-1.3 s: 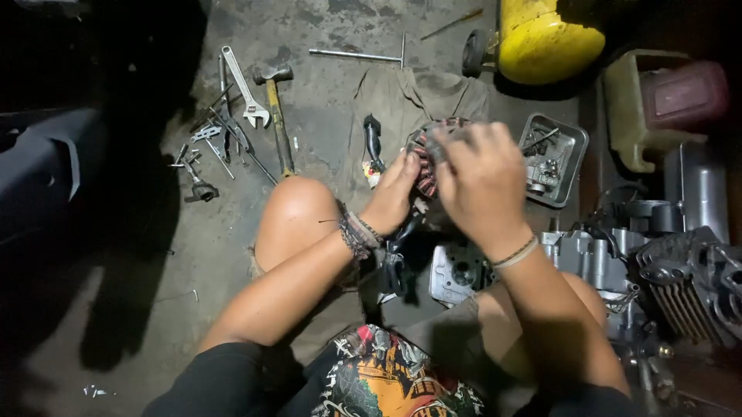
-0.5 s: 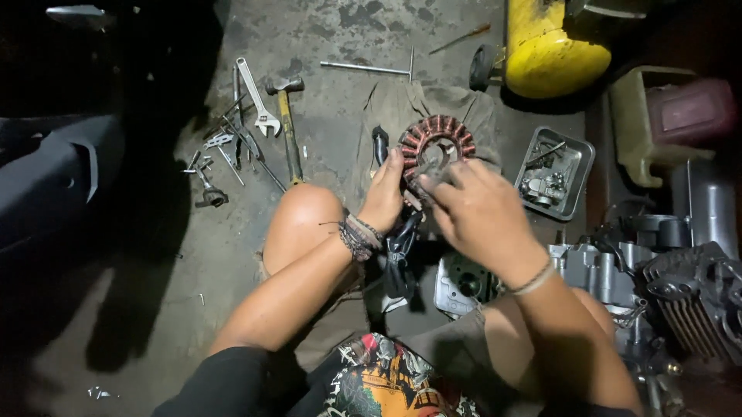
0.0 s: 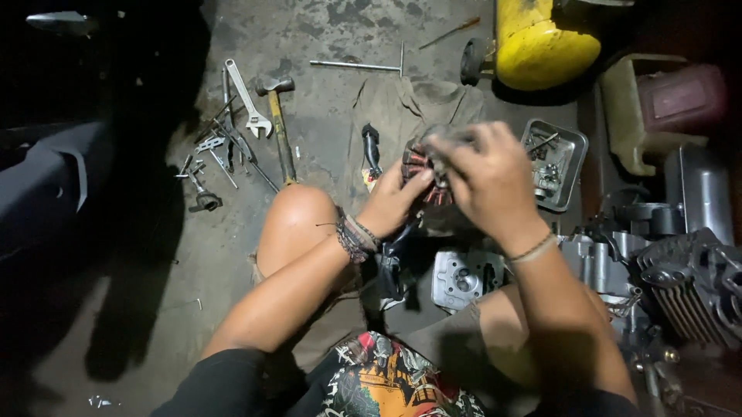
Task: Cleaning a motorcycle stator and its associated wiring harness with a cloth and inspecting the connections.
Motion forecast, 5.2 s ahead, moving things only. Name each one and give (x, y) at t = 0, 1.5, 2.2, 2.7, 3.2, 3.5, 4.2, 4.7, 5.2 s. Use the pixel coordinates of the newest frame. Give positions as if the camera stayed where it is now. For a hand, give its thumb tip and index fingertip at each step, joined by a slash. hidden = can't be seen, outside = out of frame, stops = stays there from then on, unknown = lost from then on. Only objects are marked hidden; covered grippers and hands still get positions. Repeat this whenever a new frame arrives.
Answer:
copper-wound stator: (431, 171) (450, 195) (440, 181) (434, 166) (381, 118) (400, 129) (396, 136) (419, 159) (406, 152)
black wiring harness: (394, 255) (394, 255) (394, 255) (394, 255) (390, 232) (399, 231) (395, 238) (407, 247) (415, 247)
small grey rag: (446, 141) (469, 159) (469, 152) (478, 134) (427, 168) (450, 141) (424, 163) (457, 138) (434, 169)
left hand: (432, 177)/(434, 165) (448, 215)/(435, 190) (433, 204)/(417, 183) (416, 169)/(419, 157) (361, 127)/(380, 128) (382, 135)/(405, 135) (401, 144)/(402, 141) (397, 142)/(426, 156) (388, 143)/(421, 150)
right hand: (448, 166)/(434, 144) (482, 168)/(468, 157) (492, 158)/(472, 150) (484, 139)/(475, 121) (426, 176)/(425, 152) (444, 145)/(458, 131) (428, 184)/(424, 164) (457, 135)/(470, 122) (420, 181)/(423, 154)

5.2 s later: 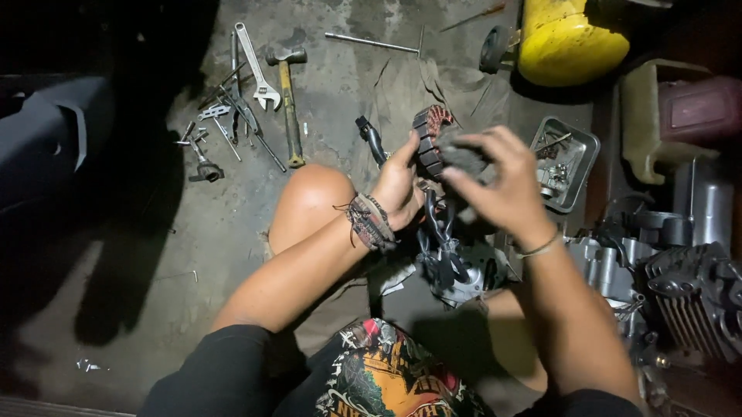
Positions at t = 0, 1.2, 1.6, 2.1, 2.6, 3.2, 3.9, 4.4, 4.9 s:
copper-wound stator: (434, 139) (447, 154) (467, 181) (465, 161) (396, 93) (366, 86) (394, 103) (384, 90) (334, 69)
black wiring harness: (438, 237) (433, 236) (435, 250) (439, 246) (432, 225) (397, 215) (415, 220) (431, 215) (418, 203)
small grey rag: (466, 159) (483, 140) (512, 132) (521, 130) (488, 148) (494, 157) stops
left hand: (416, 127)/(448, 138) (436, 145)/(446, 146) (467, 175)/(464, 185) (469, 177)/(456, 158) (368, 77)/(388, 96) (336, 85)/(356, 86) (373, 91)/(389, 100) (363, 78)/(383, 78) (309, 67)/(333, 52)
right hand: (448, 170)/(456, 142) (490, 147)/(481, 128) (518, 139)/(511, 127) (520, 136)/(508, 115) (482, 154)/(488, 143) (406, 167)/(410, 149) (489, 147)/(469, 126) (431, 218)/(432, 202) (416, 244)/(430, 230)

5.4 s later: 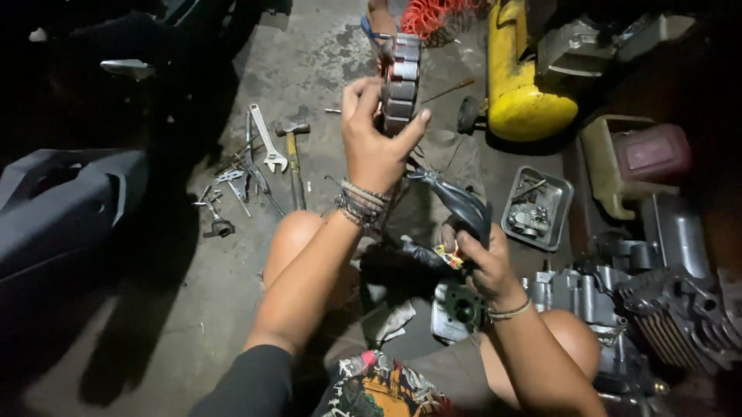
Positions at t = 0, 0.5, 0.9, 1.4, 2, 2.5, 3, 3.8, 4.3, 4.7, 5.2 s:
copper-wound stator: (401, 83) (384, 23) (430, 38) (413, 138) (418, 163) (410, 168) stops
black wiring harness: (461, 206) (437, 171) (467, 172) (461, 195) (468, 211) (446, 214) (413, 220) (460, 187) (430, 184) (448, 186) (419, 196)
left hand: (426, 114)/(396, 94) (440, 15)/outside (436, 60)/(413, 22) (425, 158)/(397, 138) (426, 179)/(408, 166) (387, 157)/(384, 152) (393, 164)/(389, 140) (444, 211)/(439, 203) (431, 201)/(426, 187) (441, 227)/(435, 205) (426, 167)/(422, 173)
right hand: (456, 228)/(442, 238) (424, 235)/(435, 228) (490, 219)/(496, 225) (520, 219)/(533, 211) (528, 221)/(543, 214) (498, 226)/(505, 208) (447, 244)/(466, 232) (505, 179)/(521, 157) (441, 208)/(442, 200) (456, 178)/(451, 180) (422, 207)/(423, 204)

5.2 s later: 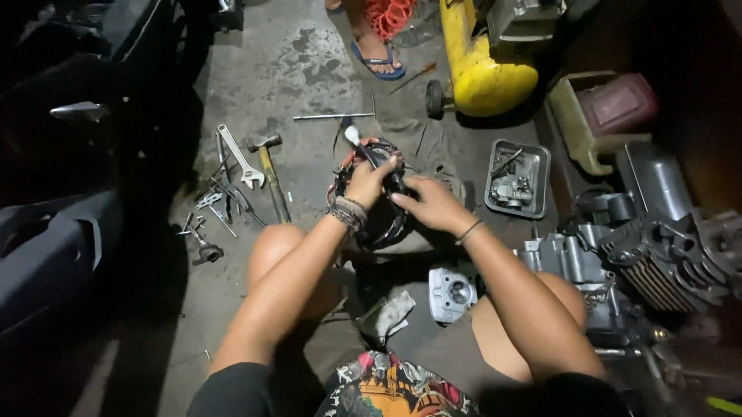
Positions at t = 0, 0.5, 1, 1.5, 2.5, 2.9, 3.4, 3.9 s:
black wiring harness: (392, 185) (397, 184) (413, 172) (415, 156) (426, 155) (435, 149) (441, 156) (434, 161)
small grey rag: hidden (443, 173) (440, 162) (502, 127) (440, 136) (486, 131) (461, 138) (441, 160)
left hand: (395, 155)/(393, 161) (393, 141)/(407, 145) (424, 174)/(429, 183) (415, 174)/(417, 192) (421, 163)/(422, 176) (423, 161)/(423, 179) (429, 163)/(426, 181) (433, 176)/(430, 195)
right hand: (394, 196)/(396, 192) (431, 180)/(446, 166) (436, 147)/(435, 135) (508, 116)/(490, 127) (438, 146)/(433, 127) (501, 154)/(506, 117) (449, 135)/(468, 158) (439, 155)/(438, 156)

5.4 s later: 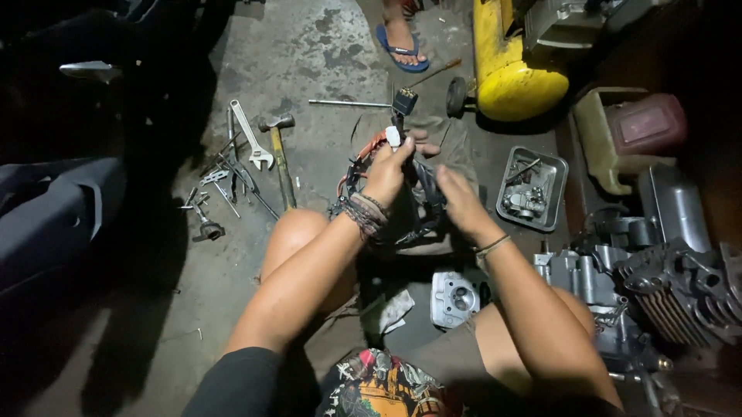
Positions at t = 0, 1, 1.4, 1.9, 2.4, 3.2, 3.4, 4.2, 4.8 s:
black wiring harness: (420, 180) (393, 168) (388, 174) (396, 176) (422, 174) (415, 158) (418, 163) (411, 152) (413, 145)
small grey rag: (432, 185) (419, 194) (407, 188) (411, 193) (473, 150) (422, 183) (447, 188) (426, 175) (421, 179)
left hand: (410, 135)/(423, 132) (354, 108)/(375, 126) (373, 118)/(377, 107) (384, 124)/(393, 112) (412, 143)/(412, 122) (413, 141)/(410, 137) (404, 130)/(401, 131) (390, 125)/(392, 128) (420, 146)/(397, 123)
right hand: (436, 164)/(424, 168) (424, 186)/(420, 179) (406, 188)/(411, 196) (400, 196)/(410, 189) (471, 153)/(469, 140) (436, 200)/(431, 184) (452, 200)/(445, 183) (429, 192)/(429, 173) (425, 203)/(427, 188)

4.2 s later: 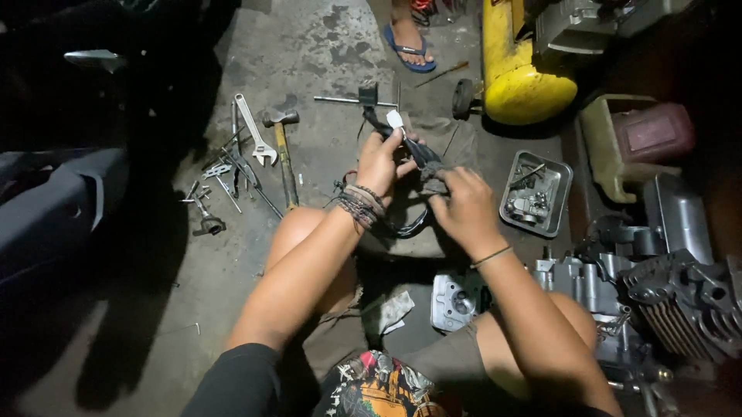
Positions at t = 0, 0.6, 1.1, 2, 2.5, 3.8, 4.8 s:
black wiring harness: (420, 155) (422, 148) (404, 159) (422, 170) (428, 180) (442, 171) (435, 175)
small grey rag: (434, 178) (429, 183) (413, 200) (440, 189) (473, 182) (463, 181) (449, 189)
left hand: (400, 127)/(401, 130) (429, 150)/(406, 126) (378, 125)/(401, 136) (414, 136)/(420, 131) (416, 139)/(425, 138) (440, 173)/(443, 153) (421, 141)/(426, 146)
right hand: (435, 196)/(437, 177) (432, 207)/(434, 192) (424, 215)/(418, 194) (435, 178)/(439, 201) (454, 172)/(459, 177) (465, 188)/(464, 174) (434, 197)/(448, 193)

